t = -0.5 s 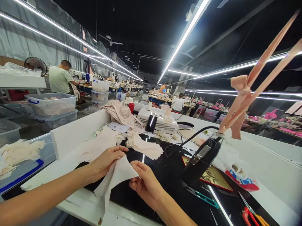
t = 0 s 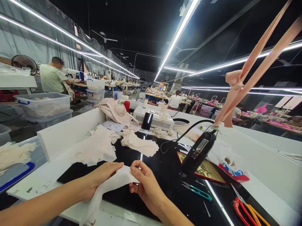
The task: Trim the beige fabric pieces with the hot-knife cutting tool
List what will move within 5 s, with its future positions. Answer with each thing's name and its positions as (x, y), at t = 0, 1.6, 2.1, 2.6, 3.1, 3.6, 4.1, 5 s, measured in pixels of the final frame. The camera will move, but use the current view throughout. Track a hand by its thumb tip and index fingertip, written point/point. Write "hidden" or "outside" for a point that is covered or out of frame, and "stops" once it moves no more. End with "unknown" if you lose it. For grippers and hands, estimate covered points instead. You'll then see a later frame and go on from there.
beige fabric piece: (111, 184) (124, 183) (135, 200) (142, 204) (108, 192) (105, 193) stops
black hot-knife cutting tool: (198, 153) (198, 153) (198, 153) (179, 148) (155, 142) (147, 138) stops
right hand: (133, 166)/(131, 170) (140, 183)/(140, 184) (151, 223)/(146, 216) unknown

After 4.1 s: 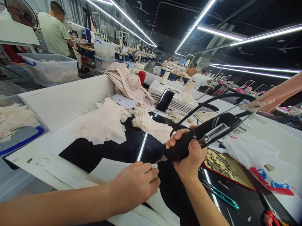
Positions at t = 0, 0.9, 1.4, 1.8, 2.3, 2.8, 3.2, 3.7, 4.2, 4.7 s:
beige fabric piece: (111, 173) (110, 173) (110, 173) (110, 172) (108, 171) (107, 171) (106, 171) (106, 171) (106, 170) (142, 180)
black hot-knife cutting tool: (201, 137) (203, 136) (205, 137) (205, 137) (209, 138) (207, 141) (208, 141) (210, 142) (214, 143) (232, 147)
left hand: (159, 183)/(157, 180) (155, 183)/(156, 180) (155, 181)/(156, 181) (155, 181)/(154, 180) (152, 180)/(151, 181) (150, 181)/(152, 182) (151, 180)/(151, 181) (150, 183)/(153, 181) (152, 184)/(154, 180) (143, 171)/(148, 166)
right hand: (191, 137)/(191, 129) (192, 136)/(189, 130) (195, 136)/(192, 130) (195, 138)/(192, 132) (196, 138)/(193, 132) (190, 139)/(191, 133) (190, 139)/(190, 134) (187, 140)/(190, 133) (187, 140)/(189, 130) (199, 142)/(199, 131)

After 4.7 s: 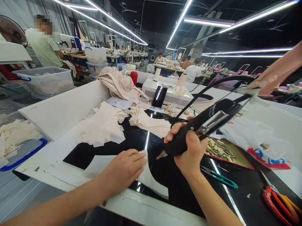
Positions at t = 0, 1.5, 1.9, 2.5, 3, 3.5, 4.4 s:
beige fabric piece: (144, 175) (113, 158) stops
black hot-knife cutting tool: (198, 128) (210, 139) (207, 136) (209, 138) (210, 143) (215, 145) (207, 142)
left hand: (144, 166)/(148, 161) (152, 166)/(155, 169) (151, 165)/(157, 170) (153, 167)/(157, 171) (150, 166)/(154, 170) (149, 165)/(151, 170) (150, 165)/(149, 171)
right hand: (185, 130)/(187, 121) (194, 142)/(195, 130) (193, 139)/(195, 128) (192, 139)/(196, 131) (193, 145)/(196, 134) (198, 149)/(199, 136) (193, 139)/(196, 131)

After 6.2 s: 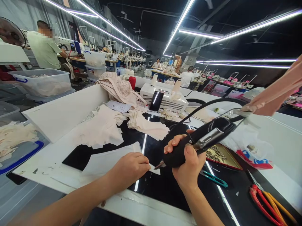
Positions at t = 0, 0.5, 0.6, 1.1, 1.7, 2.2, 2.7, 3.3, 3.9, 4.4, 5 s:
beige fabric piece: (111, 159) (110, 160) (110, 160) (111, 160) (143, 159) (134, 176) (131, 177) (131, 177) (128, 178) stops
black hot-knife cutting tool: (198, 143) (196, 144) (199, 146) (194, 146) (194, 139) (195, 139) (189, 136) (184, 134) (182, 134) (181, 133) (183, 137)
left hand: (147, 167)/(150, 170) (148, 167)/(150, 170) (147, 167)/(150, 170) (148, 166)/(149, 169) (136, 165)/(136, 170) (148, 166)/(151, 157) (146, 171)/(155, 156) (145, 173)/(151, 159) (143, 174)/(149, 161) stops
right hand: (183, 141)/(187, 133) (181, 144)/(185, 135) (184, 145)/(188, 136) (181, 142)/(186, 136) (184, 134)/(189, 129) (183, 137)/(188, 131) (177, 134)/(183, 128) (172, 132)/(177, 129) (172, 132)/(177, 129) (170, 131)/(174, 130) (170, 137)/(176, 130)

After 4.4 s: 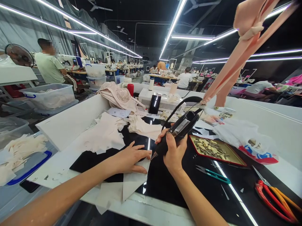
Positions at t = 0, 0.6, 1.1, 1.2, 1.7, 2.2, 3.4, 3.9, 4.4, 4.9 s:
beige fabric piece: (132, 181) (132, 182) (132, 182) (132, 181) (133, 185) (144, 169) (136, 176) stops
black hot-knife cutting tool: (176, 133) (178, 137) (180, 140) (179, 141) (178, 144) (184, 143) (191, 143) (195, 147) (173, 128) (167, 126)
left hand: (146, 176)/(151, 163) (145, 176)/(151, 163) (146, 174)/(150, 163) (147, 174)/(150, 162) (143, 169)/(145, 166) (133, 169)/(142, 174) (137, 155)/(144, 159) (136, 157)/(144, 160) (135, 160)/(144, 162) (136, 161)/(143, 162)
right hand: (166, 131)/(170, 130) (166, 137)/(172, 130) (168, 141)/(173, 134) (167, 142)/(173, 136) (168, 142)/(173, 136) (173, 141)/(178, 135) (176, 147)/(180, 137) (180, 150)/(183, 140) (162, 129)/(168, 124) (156, 127)/(162, 122)

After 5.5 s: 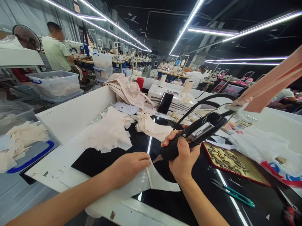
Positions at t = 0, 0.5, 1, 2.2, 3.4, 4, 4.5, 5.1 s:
beige fabric piece: (142, 181) (141, 182) (145, 183) (147, 183) (125, 172) stops
black hot-knife cutting tool: (193, 136) (199, 137) (199, 141) (199, 145) (240, 168) (222, 157) (215, 154) (210, 152)
left hand: (141, 162)/(150, 169) (143, 164)/(152, 167) (145, 169)/(152, 174) (144, 172)/(152, 175) (157, 192)/(159, 187) stops
right hand: (178, 135)/(184, 128) (182, 136)/(187, 132) (184, 141)/(188, 135) (183, 143)/(188, 138) (212, 166)/(217, 155) (198, 156)/(203, 151) (194, 152)/(199, 145) (190, 150)/(196, 143)

